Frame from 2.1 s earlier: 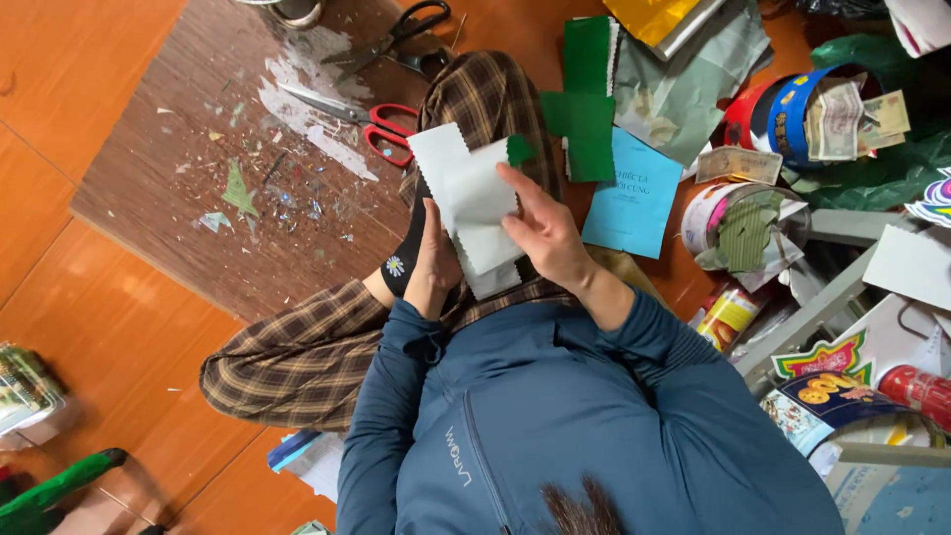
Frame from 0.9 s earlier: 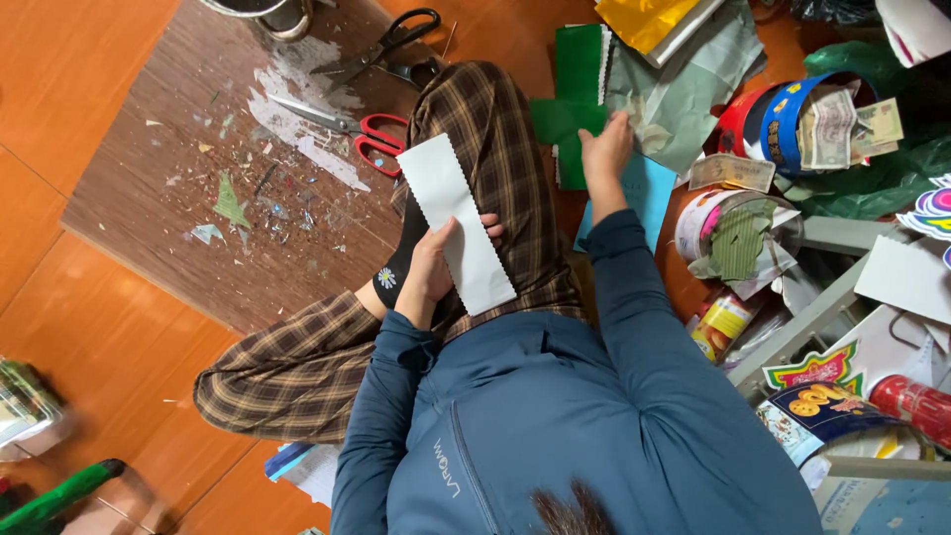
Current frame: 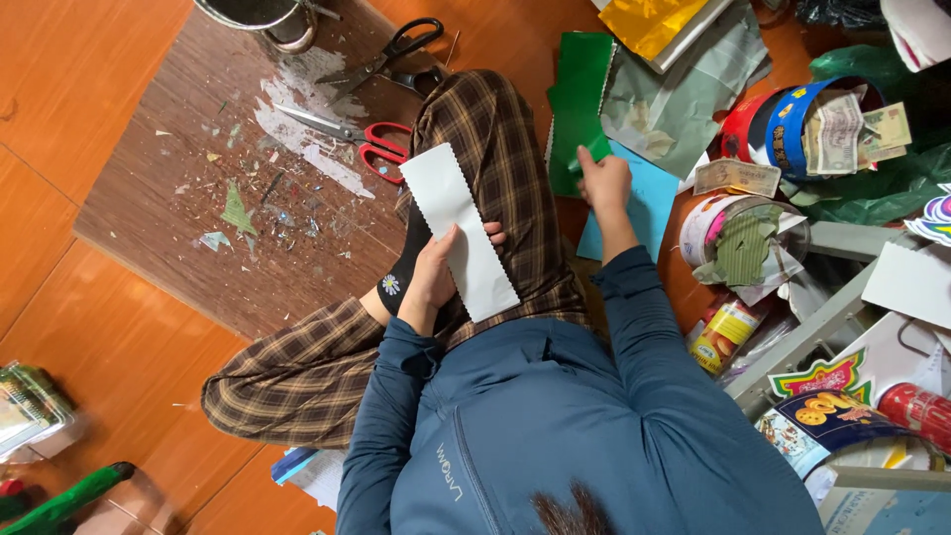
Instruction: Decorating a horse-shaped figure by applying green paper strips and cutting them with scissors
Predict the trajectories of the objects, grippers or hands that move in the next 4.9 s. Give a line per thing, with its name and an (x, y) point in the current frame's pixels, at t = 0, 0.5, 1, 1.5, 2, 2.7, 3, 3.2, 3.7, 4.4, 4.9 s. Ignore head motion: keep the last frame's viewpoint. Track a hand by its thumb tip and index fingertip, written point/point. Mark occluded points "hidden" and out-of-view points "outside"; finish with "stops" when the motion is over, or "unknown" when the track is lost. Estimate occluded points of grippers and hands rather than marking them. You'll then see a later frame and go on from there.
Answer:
stack of green, purple and white paper strips: (580, 107) (580, 109) (584, 101) (593, 79) (578, 93) (584, 98) (577, 104) (577, 102) (576, 102) (578, 105) (570, 135)
left hand: (465, 213)/(466, 206) (466, 213)/(466, 207) (465, 217)/(468, 210) (453, 228)/(480, 219) (452, 229)/(482, 221) (451, 231)/(477, 221) (451, 232)/(481, 227) (451, 231)/(480, 225) (459, 222)/(462, 216) (451, 228)/(482, 225) (449, 231)/(478, 225)
right hand: (580, 150)/(586, 177) (567, 130)/(600, 118) (577, 126)/(588, 105) (605, 102)/(609, 75) (581, 122)/(584, 100) (595, 133)/(615, 100) (590, 132)/(587, 96) (585, 128)/(594, 87) (575, 125)/(581, 101) (582, 126)/(579, 98) (596, 111)/(618, 93)

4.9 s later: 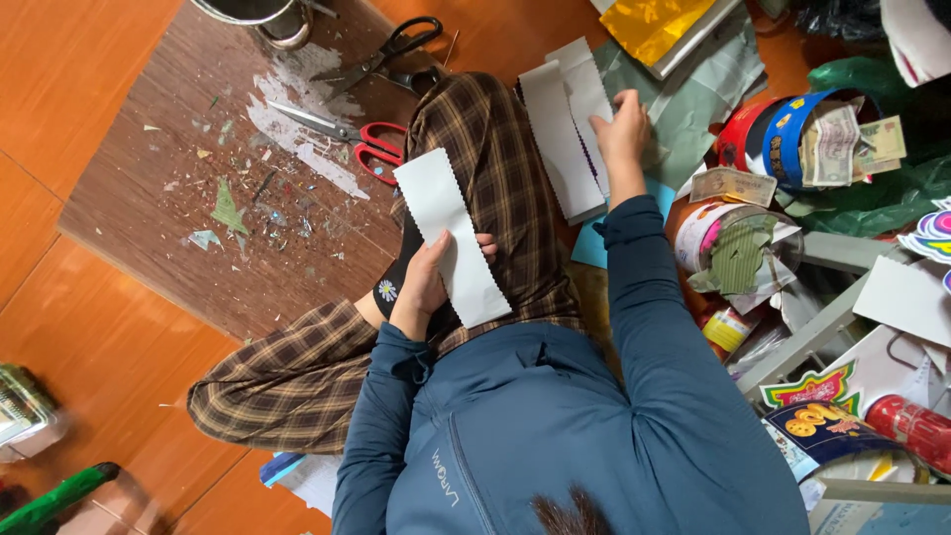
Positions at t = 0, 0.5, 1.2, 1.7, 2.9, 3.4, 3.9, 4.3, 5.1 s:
green and white serrated paper strips: (452, 238) (451, 239) (448, 239) (304, 217) (303, 247) stops
white serrated paper strip: (588, 107) (597, 94) (603, 108) (609, 102) (606, 137) stops
long folded purple and white paper strip: hidden hidden hidden hidden (494, 258) (477, 317) (466, 266) (471, 268) (390, 310)
left hand: (444, 231)/(473, 226) (444, 231)/(472, 224) (446, 236)/(464, 223) (312, 220)/(311, 212) (418, 262)/(459, 258) (501, 311)/(509, 250) (454, 299)/(464, 266) (448, 288)/(466, 257) (353, 267)/(370, 236)
right hand: (594, 117)/(616, 100) (622, 108)/(624, 100) (625, 103)/(632, 68) (586, 96)/(578, 69) (480, 322)/(470, 314) (419, 407)/(409, 396) (548, 194)/(567, 236) (535, 166)/(542, 165) (442, 312)/(426, 293)

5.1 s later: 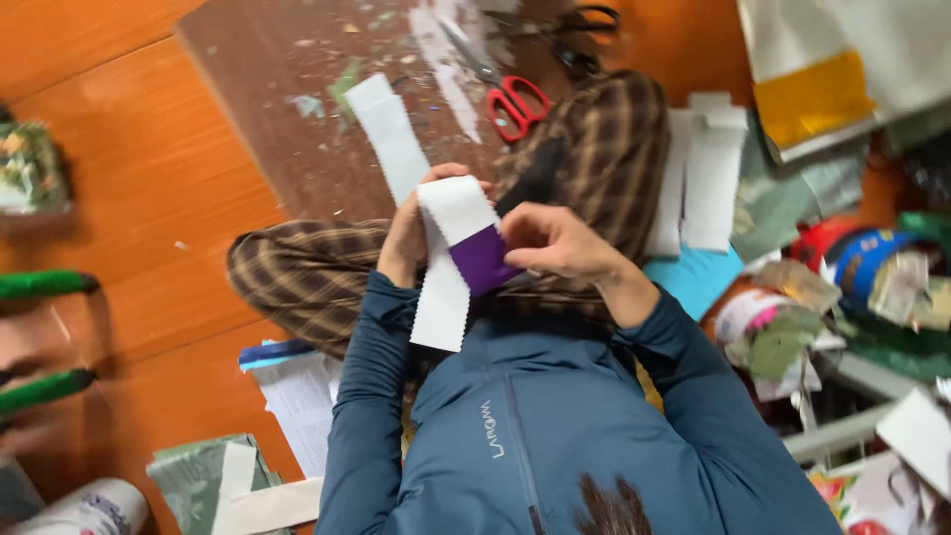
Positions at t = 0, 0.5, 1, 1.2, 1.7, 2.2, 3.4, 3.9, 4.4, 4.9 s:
red-handled scissors: (493, 83) (493, 83) (505, 83) (501, 80) (551, 258) (508, 269) (456, 136) stops
long folded purple and white paper strip: (455, 245) (442, 232) (435, 213) (435, 224) (397, 263) (414, 291) (379, 263) (470, 217) (714, 185) (720, 188)
left hand: (437, 189)/(462, 169) (445, 193)/(454, 166) (453, 209)/(455, 174) (436, 223)/(449, 178) (416, 268)/(408, 202) (406, 285)/(419, 204) (370, 229)/(337, 181) (415, 214)/(361, 134) (422, 206)/(422, 190) (419, 202)/(421, 189)
right hand: (509, 268)/(502, 244) (536, 37)/(544, 43) (527, 123)/(513, 63) (523, 120)/(515, 57) (552, 305)/(524, 262) (520, 322)/(508, 285) (462, 162)/(471, 153) (521, 239)/(508, 206) (718, 198)/(727, 183) (665, 215)/(692, 203)

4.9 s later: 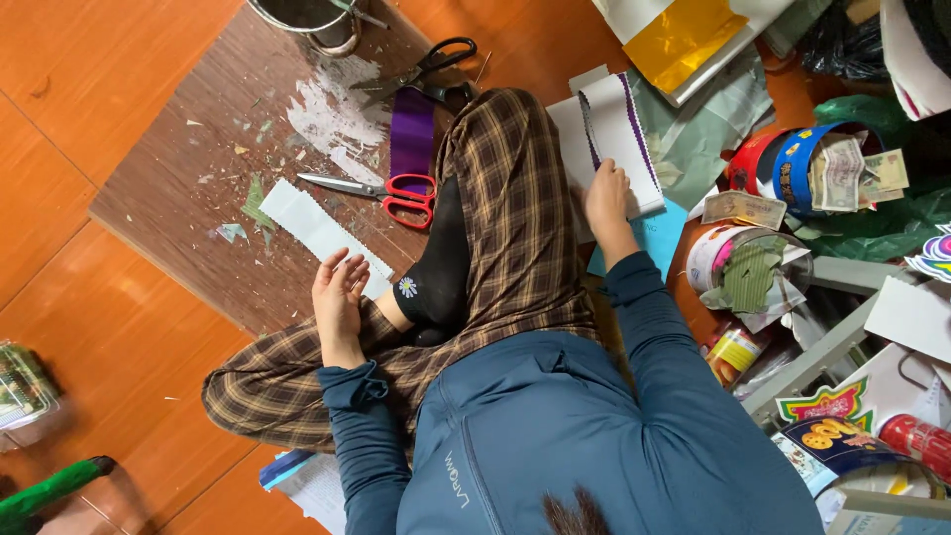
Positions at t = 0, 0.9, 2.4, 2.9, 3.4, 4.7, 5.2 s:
green and white serrated paper strips: (322, 235) (322, 235) (310, 228) (296, 234) (265, 289) (294, 316) (325, 286)
stack of green, purple and white paper strips: (582, 160) (584, 155) hidden hidden hidden (466, 193) (466, 193)
left hand: (344, 261)/(342, 248) (347, 262)/(345, 249) (315, 232)/(294, 238) (285, 243)/(273, 228) (239, 301)/(239, 263) (294, 291)/(288, 261) (307, 272)/(322, 251)
right hand: (584, 190)/(603, 170) (586, 172)/(583, 171) outside outside/(328, 531) unknown

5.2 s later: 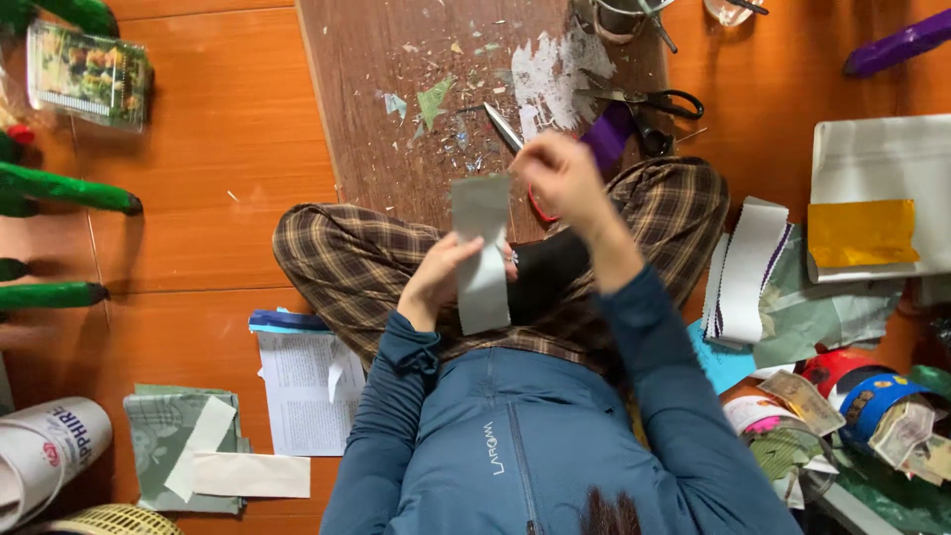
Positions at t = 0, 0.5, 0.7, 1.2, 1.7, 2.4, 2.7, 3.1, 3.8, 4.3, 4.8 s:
green and white serrated paper strips: (481, 256) (467, 243) (462, 240) (460, 243) (469, 244) (477, 272) (501, 220) (493, 190) (476, 230) (479, 277) (477, 351)
short purple strip with white back: (606, 137) (583, 163) (568, 116) (492, 238) (486, 234) hidden hidden hidden hidden hidden hidden
left hand: (484, 237)/(499, 226) (445, 203)/(490, 221) (438, 202)/(488, 218) (425, 204)/(472, 204) (458, 215)/(473, 207) (487, 280)/(505, 263) (456, 277)/(467, 248) (410, 223)/(402, 211) (366, 254)/(372, 240) (368, 344)/(377, 354) (502, 329)/(507, 338)
right hand: (523, 167)/(517, 161) (586, 123)/(605, 133) (561, 150)/(570, 151) (479, 250)/(458, 220) (475, 243)/(455, 217) (502, 242)/(495, 229) (556, 171)/(553, 160) (582, 150)/(590, 149) (575, 200)/(574, 190) (579, 230)/(558, 225) (552, 287)/(518, 304)

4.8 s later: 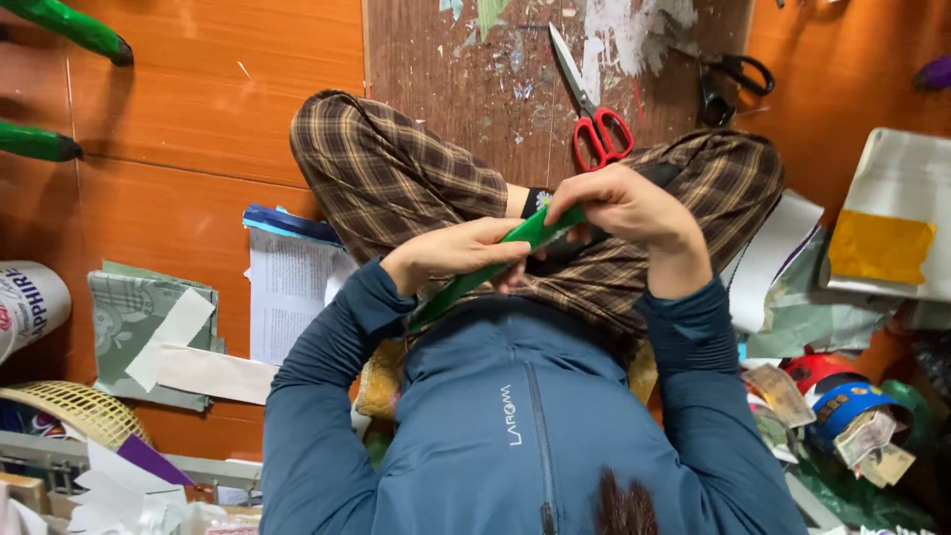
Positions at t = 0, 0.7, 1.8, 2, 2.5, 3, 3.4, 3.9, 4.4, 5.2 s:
green and white serrated paper strips: (495, 265) (490, 259) (511, 235) (508, 232) (533, 187) (552, 148) (574, 127) (602, 119) (577, 148) (454, 124)
left hand: (525, 246)/(528, 257) (522, 230)/(512, 254) (536, 194)/(537, 212) (532, 192)/(534, 211) (532, 184)/(537, 196) (529, 176)/(536, 188) (524, 182)/(537, 199) (514, 186)/(526, 181) (514, 197)/(519, 211) (433, 65)/(448, 63)
right hand: (587, 211)/(550, 222) (580, 199)/(559, 219) (549, 149)/(548, 155) (602, 120)/(599, 114) (547, 144)/(551, 154) (529, 156)/(535, 165) (541, 146)/(545, 151) (545, 141)/(552, 136) (580, 119)/(589, 120) (554, 155)/(556, 149)

